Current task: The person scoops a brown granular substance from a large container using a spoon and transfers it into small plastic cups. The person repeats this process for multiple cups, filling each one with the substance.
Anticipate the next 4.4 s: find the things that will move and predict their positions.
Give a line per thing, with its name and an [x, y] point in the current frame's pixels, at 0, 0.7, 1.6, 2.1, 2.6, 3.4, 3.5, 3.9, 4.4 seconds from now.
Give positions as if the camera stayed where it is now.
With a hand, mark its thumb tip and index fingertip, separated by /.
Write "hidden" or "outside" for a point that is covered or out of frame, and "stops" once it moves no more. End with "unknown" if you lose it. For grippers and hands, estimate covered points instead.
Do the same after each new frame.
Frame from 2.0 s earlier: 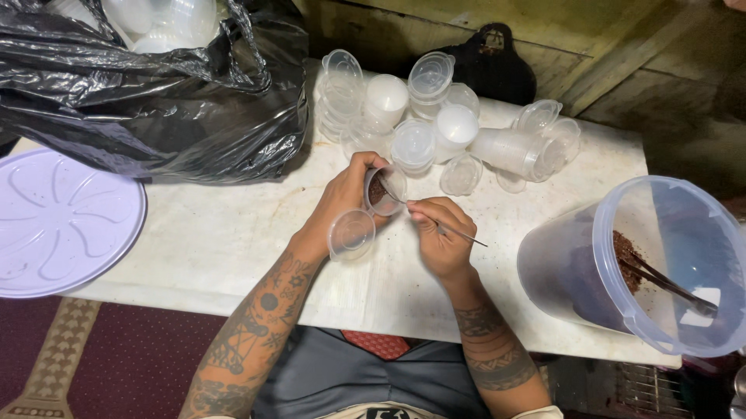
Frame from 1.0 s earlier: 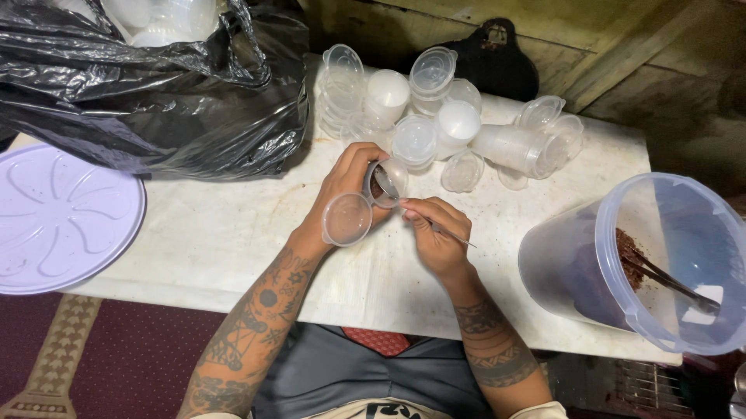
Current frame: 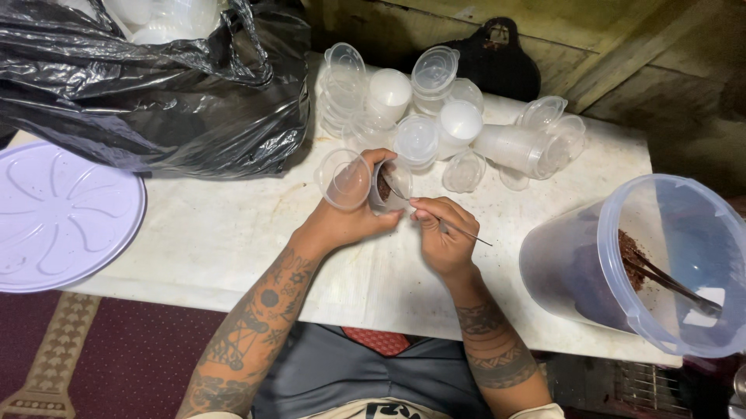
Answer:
left hand: [396, 218]/[395, 157] [391, 208]/[387, 151] [389, 199]/[387, 148] [390, 201]/[394, 152] [386, 209]/[396, 153] [394, 209]/[395, 163] stops
right hand: [420, 207]/[409, 204] [422, 207]/[411, 201] [415, 207]/[404, 204] [428, 202]/[418, 201] [426, 203]/[415, 201] [443, 223]/[418, 212] [441, 216]/[417, 211] [443, 217]/[421, 209] [439, 210]/[419, 200]

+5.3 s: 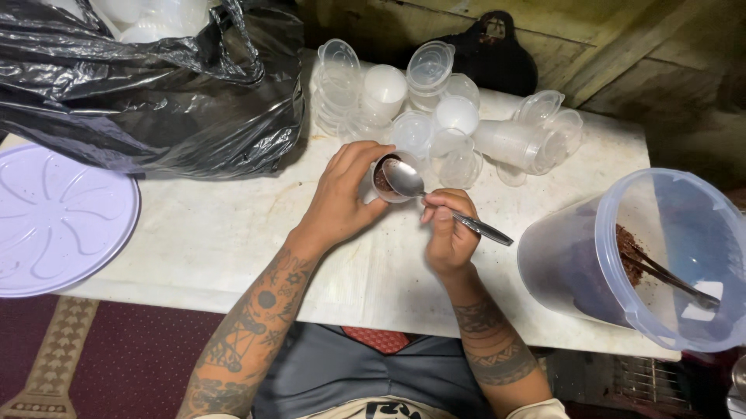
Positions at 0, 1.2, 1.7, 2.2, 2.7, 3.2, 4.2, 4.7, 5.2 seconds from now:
metal spoon: [444, 209] [434, 212] [437, 212] [441, 212] [441, 213] [428, 216] stops
left hand: [386, 196]/[394, 148] [391, 192]/[392, 146] [390, 193]/[390, 147] [385, 194]/[387, 147] [388, 194]/[388, 148] [388, 204]/[384, 154] [390, 204]/[391, 155] [391, 212]/[393, 150] [387, 202]/[391, 155]
right hand: [444, 208]/[429, 199] [426, 202]/[415, 198] [430, 206]/[419, 201] [436, 207]/[425, 201] [433, 208]/[423, 204] [417, 205]/[406, 203] stops

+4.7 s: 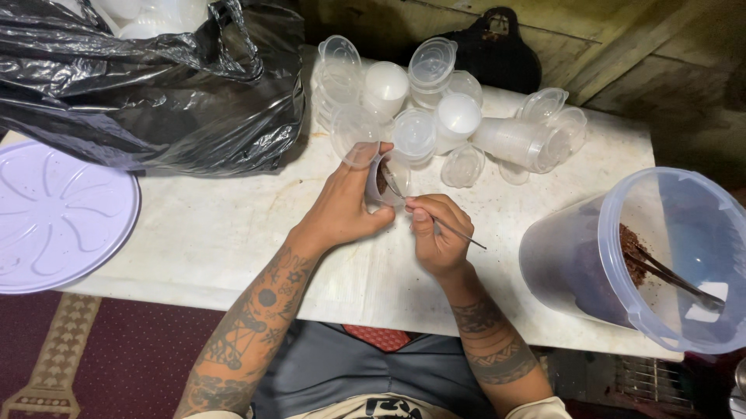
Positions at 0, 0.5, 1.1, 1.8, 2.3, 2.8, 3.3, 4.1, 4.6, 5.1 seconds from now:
metal spoon: [428, 214] [424, 218] [425, 218] [433, 214] [435, 215] [425, 219] [426, 210] [441, 204] [468, 198] [522, 196]
left hand: [391, 210]/[393, 148] [386, 200]/[391, 152] [390, 207]/[394, 147] [400, 203]/[393, 151] [401, 200]/[391, 151] [400, 203]/[393, 149] [402, 199]/[393, 152] [403, 197]/[389, 150] [405, 205]/[389, 148] [408, 214]/[395, 151]
right hand: [420, 206]/[407, 202] [416, 208]/[404, 204] [418, 212]/[404, 206] [425, 211]/[411, 203] [432, 213]/[415, 204] [417, 214]/[405, 208] [416, 208]/[404, 203] [439, 202]/[423, 198] [479, 191]/[458, 190] [548, 195]/[512, 190]

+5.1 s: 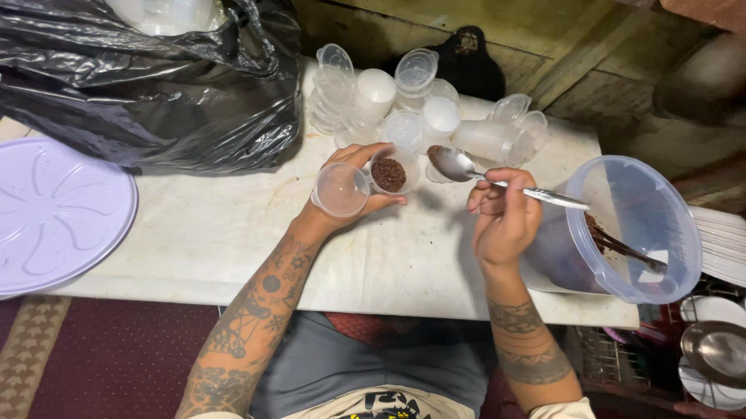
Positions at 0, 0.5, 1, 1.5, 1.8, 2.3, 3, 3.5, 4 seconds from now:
small clear plastic cup with hinged lid: [392, 171] [401, 177] [398, 178] [394, 178] [395, 178] [398, 180] [398, 183] [401, 185] [396, 181]
metal spoon: [501, 183] outside [642, 202] [592, 194] [611, 197] [634, 200] [673, 207] [717, 191] [631, 136]
left hand: [403, 202]/[391, 146] [411, 211]/[401, 154] [407, 210]/[398, 157] [404, 209]/[394, 155] [405, 209]/[395, 155] [406, 209]/[398, 157] [405, 212]/[399, 159] [408, 215]/[402, 162] [407, 212]/[395, 157]
right hand: [523, 180]/[493, 178] outside [631, 202]/[628, 211] [584, 203]/[586, 211] [602, 201]/[592, 206] [616, 201]/[608, 200] [667, 206]/[654, 203] [723, 186]/[705, 180] [631, 134]/[611, 131]

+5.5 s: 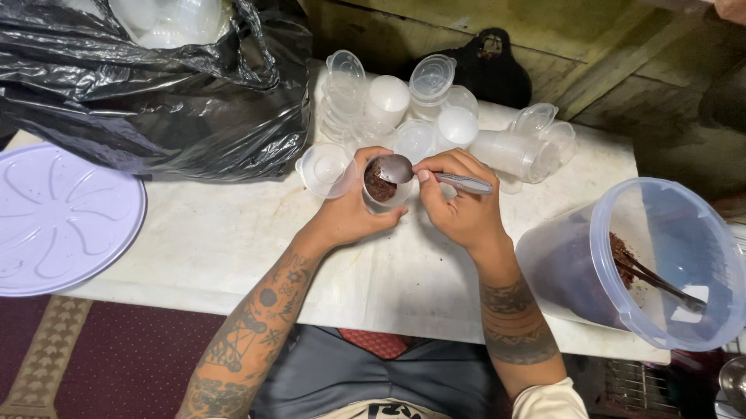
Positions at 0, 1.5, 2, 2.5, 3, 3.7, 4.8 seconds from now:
metal spoon: [434, 177] [435, 191] [442, 201] [428, 200] [424, 204] [446, 206] [436, 203]
left hand: [402, 214]/[392, 156] [402, 207]/[385, 158] [399, 207]/[386, 153] [389, 206]/[385, 153] [398, 210]/[386, 161] [390, 207]/[393, 154] [391, 200]/[385, 145]
right hand: [422, 167]/[416, 172] [427, 184]/[428, 189] [431, 191]/[428, 197] [419, 189]/[417, 196] [414, 193]/[415, 202] [433, 195]/[431, 203] [427, 195]/[424, 201]

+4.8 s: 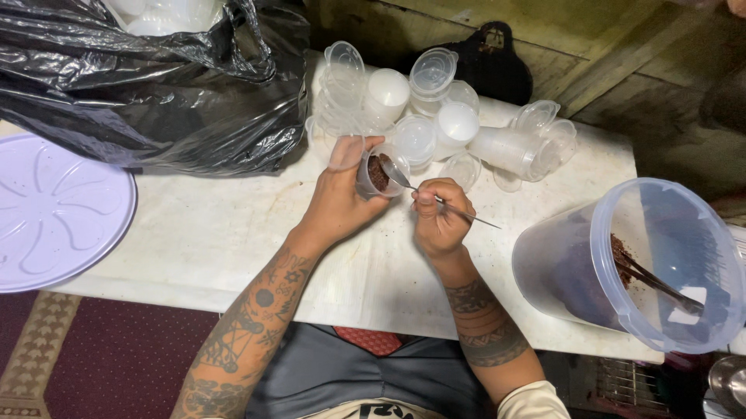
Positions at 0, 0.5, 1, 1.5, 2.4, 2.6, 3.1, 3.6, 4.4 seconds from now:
left hand: [388, 194]/[383, 138] [386, 195]/[384, 143] [390, 193]/[386, 140] [389, 183]/[379, 136] [390, 191]/[378, 136] [388, 195]/[379, 131] [395, 191]/[391, 144] [400, 199]/[390, 149] [402, 207]/[390, 156]
right hand: [425, 190]/[422, 196] [413, 187]/[412, 193] [407, 194]/[407, 187] [419, 185]/[413, 185] [422, 186]/[414, 189] [423, 180]/[417, 184] [416, 192]/[411, 193] [418, 193]/[412, 194] [422, 192]/[417, 195]

